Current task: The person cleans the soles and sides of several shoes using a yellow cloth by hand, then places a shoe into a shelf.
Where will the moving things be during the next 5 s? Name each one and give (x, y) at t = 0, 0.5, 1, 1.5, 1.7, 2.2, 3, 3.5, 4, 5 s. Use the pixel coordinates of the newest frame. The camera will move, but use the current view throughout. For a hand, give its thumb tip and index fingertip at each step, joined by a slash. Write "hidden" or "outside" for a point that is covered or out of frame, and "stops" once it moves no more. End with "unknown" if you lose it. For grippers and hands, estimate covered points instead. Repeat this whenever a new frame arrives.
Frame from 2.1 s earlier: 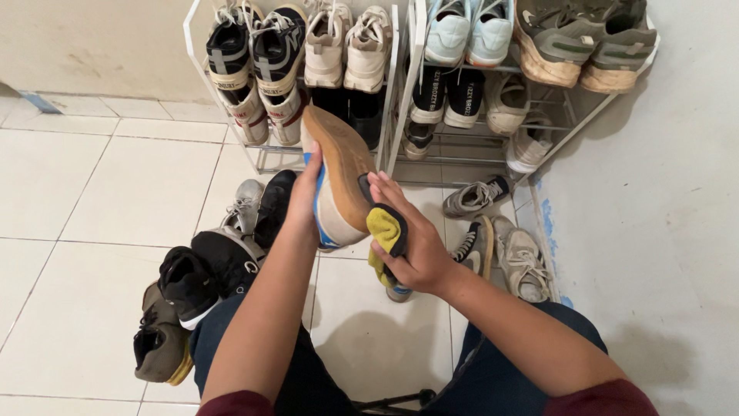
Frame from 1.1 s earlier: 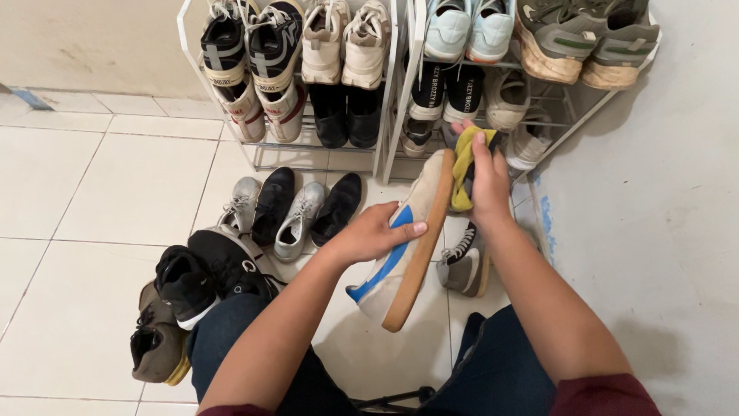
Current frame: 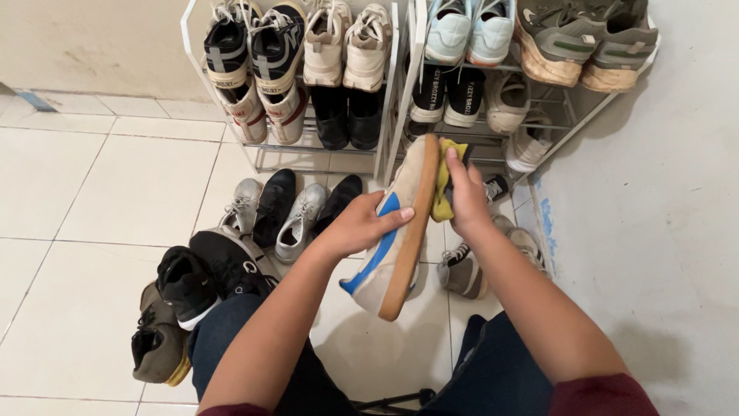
beige sneaker with blue swoosh: (398, 229) (341, 173) (402, 234) (385, 182) (378, 208) (373, 220) (367, 216) (392, 253) (382, 214) (391, 242)
yellow and grey cloth: (447, 179) (392, 228) (457, 177) (425, 202) (429, 218) (411, 213) (403, 220) (448, 182) (417, 217) (444, 154)
left hand: (409, 213)/(403, 211) (329, 147)/(339, 150) (418, 223)/(410, 218) (348, 152)/(371, 171) (325, 144)/(360, 145) (344, 150)/(360, 151) (336, 150)/(347, 159) (393, 183)/(388, 184) (338, 153)/(355, 151) (380, 170)/(402, 174)
right hand: (455, 151)/(438, 145) (384, 217)/(384, 180) (467, 143)/(449, 135) (402, 203)/(397, 191) (408, 224)/(397, 221) (394, 204)/(404, 152) (388, 204)/(389, 173) (454, 153)/(442, 139) (391, 201)/(393, 199) (435, 167)/(447, 135)

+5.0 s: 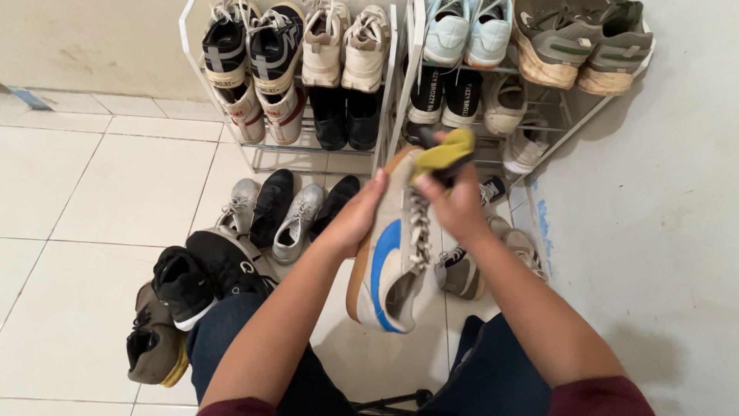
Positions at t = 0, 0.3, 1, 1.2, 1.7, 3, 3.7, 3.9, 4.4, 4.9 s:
beige sneaker with blue swoosh: (390, 243) (376, 245) (379, 257) (390, 259) (382, 239) (368, 204) (365, 203) (374, 235) (379, 241) (379, 215)
yellow and grey cloth: (443, 155) (376, 203) (395, 189) (434, 163) (421, 168) (374, 233) (380, 246) (393, 199) (430, 169) (423, 175)
left hand: (379, 170)/(402, 175) (354, 163)/(394, 178) (384, 186)/(399, 202) (395, 188)/(411, 200) (369, 169)/(396, 182) (350, 156)/(366, 155) (339, 156)/(352, 148) (364, 165)/(381, 178) (372, 165)/(400, 183) (337, 151)/(376, 159)
right hand: (435, 168)/(447, 136) (379, 238)/(362, 211) (389, 204)/(398, 186) (433, 156)/(442, 151) (411, 177)/(429, 159) (364, 246)/(381, 236) (363, 255)/(383, 243) (378, 214)/(398, 210) (424, 159)/(430, 159) (429, 167)/(416, 167)

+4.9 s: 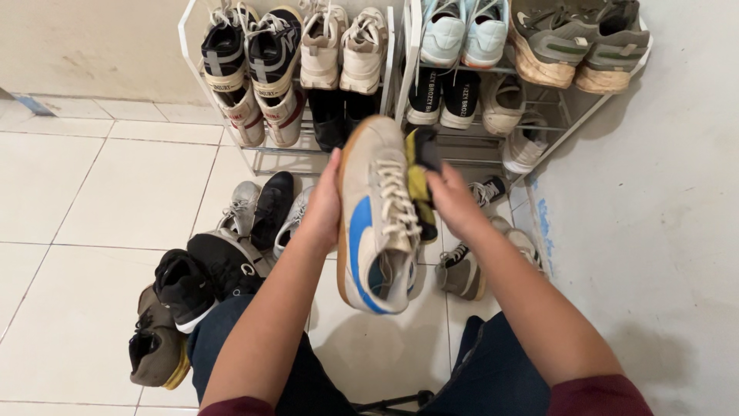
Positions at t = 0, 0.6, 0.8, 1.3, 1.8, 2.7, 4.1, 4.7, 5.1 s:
beige sneaker with blue swoosh: (378, 215) (384, 217) (372, 204) (342, 185) (356, 191) (360, 186) (395, 168) (354, 156) (340, 167)
yellow and grey cloth: (421, 176) (425, 159) (413, 184) (402, 225) (428, 255) (435, 273) (389, 200) (366, 215) (381, 225)
left hand: (335, 152)/(374, 159) (341, 152)/(378, 159) (318, 148)/(358, 151) (282, 143)/(318, 138) (299, 145)/(333, 139) (307, 140)/(342, 139) (374, 180)/(385, 173) (322, 158)/(355, 159) (291, 162)/(333, 149)
right hand: (428, 167)/(414, 168) (422, 161)/(420, 147) (412, 184)/(411, 163) (381, 239)/(383, 191) (393, 228)/(399, 216) (384, 253)/(376, 244) (394, 200)/(398, 177) (375, 235)/(380, 215) (378, 236)/(391, 217)

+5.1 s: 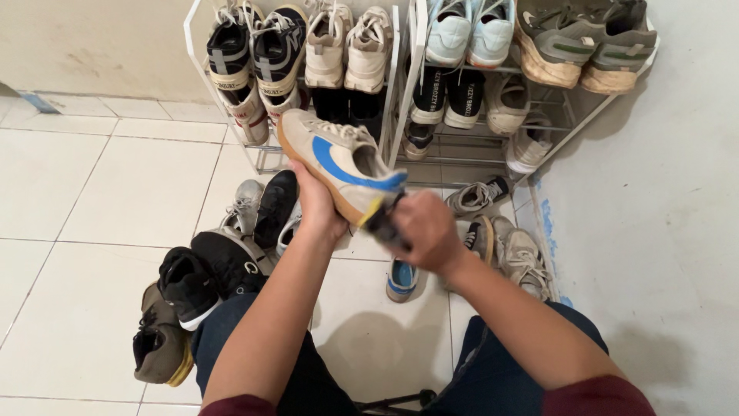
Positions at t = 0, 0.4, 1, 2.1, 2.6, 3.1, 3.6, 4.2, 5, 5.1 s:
beige sneaker with blue swoosh: (341, 165) (354, 171) (342, 160) (351, 164) (366, 165) (367, 165) (378, 169) (382, 184) (394, 230) (397, 236)
yellow and grey cloth: (382, 223) (433, 179) (376, 212) (420, 176) (411, 229) (405, 211) (400, 243) (411, 256) (410, 181) (428, 164)
left hand: (291, 161)/(334, 147) (305, 167)/(339, 159) (302, 167)/(335, 156) (302, 144)/(343, 138) (321, 146)/(355, 153) (323, 152)/(361, 155) (335, 153)/(359, 169) (353, 156)/(365, 184) (384, 177)/(389, 207) (393, 186)/(393, 217)
right hand: (379, 235)/(392, 215) (432, 173)/(439, 166) (378, 222)/(387, 206) (424, 185)/(420, 140) (405, 220)/(396, 208) (411, 183)/(404, 162) (394, 233)/(385, 226) (402, 231)/(400, 221) (410, 185)/(415, 167) (431, 165)/(437, 151)

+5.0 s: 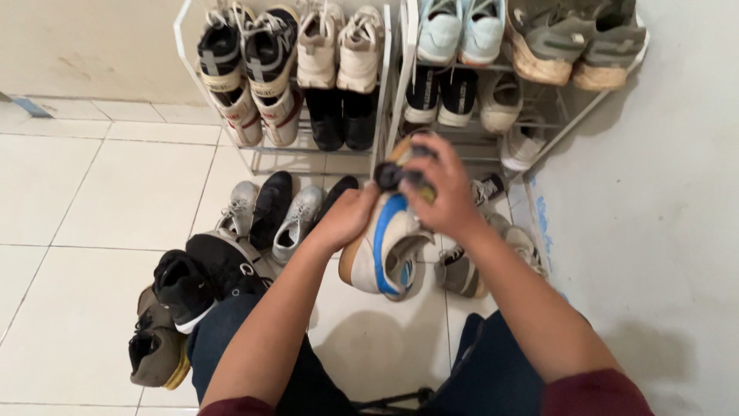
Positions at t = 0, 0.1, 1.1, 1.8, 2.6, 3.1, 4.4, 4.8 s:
beige sneaker with blue swoosh: (389, 229) (392, 235) (395, 232) (385, 177) (290, 158) (307, 160) (412, 199) (402, 185)
yellow and grey cloth: (404, 179) (422, 162) (448, 146) (441, 153) (380, 204) (383, 230) (415, 248) (409, 235)
left hand: (378, 176)/(384, 206) (387, 185)/(388, 216) (393, 190)/(385, 219) (342, 156)/(376, 178) (248, 172)/(277, 149) (265, 175)/(296, 161) (410, 208)/(404, 222) (399, 200)/(395, 220)
right hand: (404, 183)/(409, 165) (425, 163)/(431, 148) (445, 152)/(445, 135) (438, 154)/(418, 153) (391, 207)/(382, 193) (375, 220)/(382, 159) (420, 236)/(427, 218) (404, 221)/(412, 208)

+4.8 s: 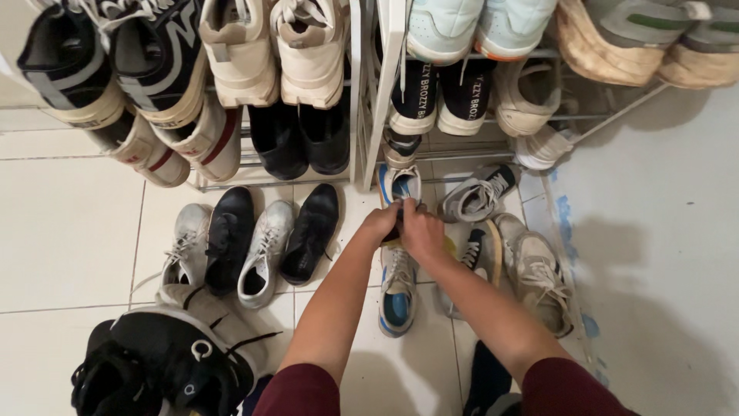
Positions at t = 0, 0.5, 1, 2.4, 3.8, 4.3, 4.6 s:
beige sneaker with blue swoosh: (400, 185) (388, 175) (374, 173) (237, 206) (237, 206) hidden hidden
yellow and grey cloth: (406, 235) (437, 218) (429, 211) (433, 243) (441, 255) (425, 198) (420, 168)
cream sneaker with dark stripes: (543, 283) (543, 283) (543, 283) (413, 225) (395, 222) (376, 203) (390, 197)
left hand: (397, 200)/(393, 220) (388, 177)/(380, 191) (377, 178)/(366, 177) (431, 260)/(423, 239) (376, 249)/(376, 249) (342, 227)/(347, 231) (347, 221)/(360, 214)
right hand: (402, 220)/(409, 208) (399, 196)/(401, 181) (384, 193)/(386, 170) (425, 237)/(424, 216) (422, 231)/(425, 229) (408, 178)/(421, 170) (442, 153)/(436, 149)

